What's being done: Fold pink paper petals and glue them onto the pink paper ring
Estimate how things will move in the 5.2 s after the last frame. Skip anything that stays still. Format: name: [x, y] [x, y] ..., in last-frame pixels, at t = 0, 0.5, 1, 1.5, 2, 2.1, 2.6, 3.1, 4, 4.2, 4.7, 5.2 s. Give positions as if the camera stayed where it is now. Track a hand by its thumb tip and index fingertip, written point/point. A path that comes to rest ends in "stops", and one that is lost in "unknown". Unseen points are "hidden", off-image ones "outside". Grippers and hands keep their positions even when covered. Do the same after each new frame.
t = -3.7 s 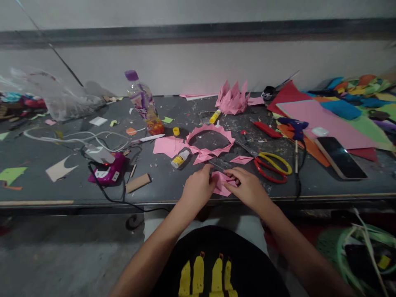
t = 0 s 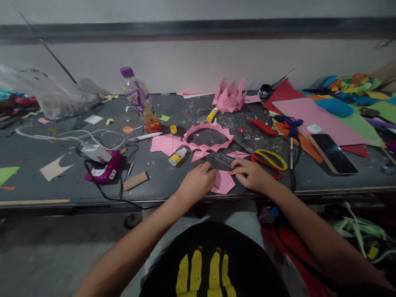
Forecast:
pink folded paper petal: [222, 182] [222, 183] [222, 183] [223, 183] [223, 183] [223, 183] [224, 183] [220, 182] [218, 171] [217, 178] [217, 176] [217, 175]
left hand: [213, 177]/[217, 172] [214, 178]/[218, 173] [215, 178]/[220, 173] [215, 179]/[220, 174] [215, 179]/[220, 175] [215, 178]/[220, 175] [217, 181]/[221, 176] [206, 176]/[215, 169] [207, 177]/[211, 176] [210, 189]/[215, 187] [221, 205]/[220, 189] [229, 211]/[226, 187]
right hand: [236, 172]/[227, 177] [231, 176]/[225, 178] [230, 177]/[225, 179] [231, 176]/[224, 177] [231, 176]/[222, 175] [230, 176]/[221, 175] [231, 174]/[226, 176] [232, 175]/[225, 176] [219, 184]/[214, 188] [227, 190]/[218, 192] [229, 184]/[225, 186] [227, 180]/[230, 181]

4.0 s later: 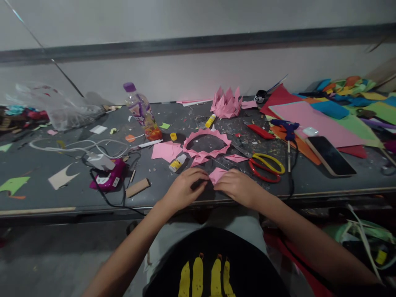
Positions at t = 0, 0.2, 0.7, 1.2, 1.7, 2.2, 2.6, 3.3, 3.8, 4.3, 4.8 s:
left hand: [206, 182]/[210, 182] [210, 194]/[214, 192] [221, 209]/[219, 194] [228, 216]/[225, 192] [229, 218]/[224, 192] [230, 218]/[223, 192] [230, 221]/[222, 194] [231, 216]/[225, 190] [229, 218]/[224, 192] [220, 210]/[219, 194] [216, 192]/[218, 190]
right hand: [218, 189]/[214, 193] [225, 194]/[217, 197] [228, 189]/[225, 191] [225, 185]/[229, 186] [226, 183]/[228, 185] [225, 182]/[228, 185] [226, 183]/[228, 185] [226, 183]/[228, 185] [229, 184]/[230, 181] [230, 184]/[224, 185] [226, 198]/[220, 194]

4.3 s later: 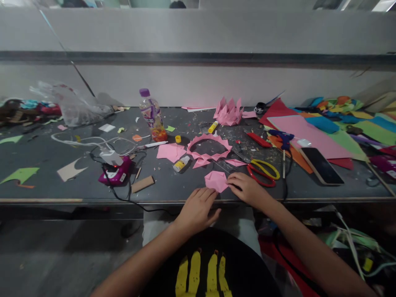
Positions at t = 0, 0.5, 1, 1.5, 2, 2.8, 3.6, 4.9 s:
pink folded paper petal: [216, 181] [218, 180] [219, 180] [220, 180] [217, 180] [218, 181] [217, 181] [224, 187]
left hand: [219, 209]/[219, 195] [216, 192]/[217, 191] [214, 188]/[214, 186] [215, 184]/[215, 184] [214, 201]/[218, 191] [219, 205]/[216, 188] [218, 210]/[220, 192] [217, 215]/[219, 198]
right hand: [230, 185]/[223, 186] [225, 198]/[220, 195] [224, 200]/[219, 194] [223, 200]/[218, 193] [223, 202]/[217, 193] [226, 200]/[220, 191] [232, 193]/[224, 189] [230, 201]/[225, 202]

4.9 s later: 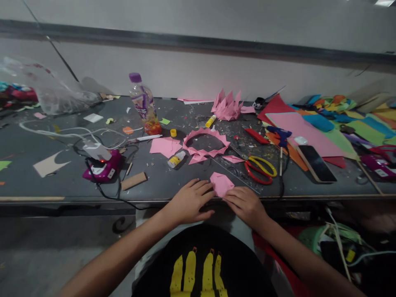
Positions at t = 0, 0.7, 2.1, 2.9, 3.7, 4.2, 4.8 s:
pink folded paper petal: [222, 184] [215, 176] [217, 173] [213, 180] stops
left hand: [213, 213]/[216, 195] [220, 218]/[218, 189] [225, 218]/[218, 188] [207, 173]/[205, 174] [204, 177]/[208, 176] [202, 174]/[204, 177] [200, 183]/[206, 180]
right hand: [227, 199]/[222, 200] [222, 179]/[224, 182] [225, 175]/[224, 176] [219, 175]/[216, 178] [213, 173]/[210, 172] [215, 174]/[211, 173] [216, 177]/[210, 171]

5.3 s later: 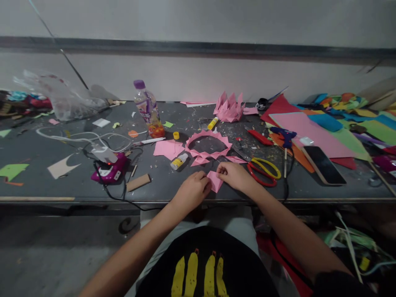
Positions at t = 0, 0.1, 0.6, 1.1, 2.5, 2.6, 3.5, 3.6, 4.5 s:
pink folded paper petal: [215, 181] [215, 181] [215, 184] [214, 183] [211, 188] [211, 187] [210, 168] stops
left hand: [209, 184]/[208, 186] [209, 185]/[208, 186] [211, 177]/[211, 178] [207, 181]/[211, 175] [203, 193]/[204, 195] [203, 192]/[204, 195] [221, 192]/[210, 169] [223, 192]/[211, 169] [208, 171]/[209, 164]
right hand: [219, 175]/[217, 176] [219, 174]/[217, 176] [217, 177]/[215, 180] [220, 182]/[214, 179] [219, 186]/[220, 191] [219, 186]/[221, 190] [213, 166]/[217, 169] [212, 166]/[217, 169] [214, 170]/[212, 172]

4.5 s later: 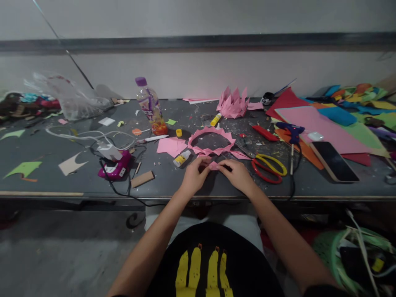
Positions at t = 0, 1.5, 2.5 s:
left hand: [211, 168]/[212, 160] [215, 169]/[218, 168] [211, 164]/[213, 161]

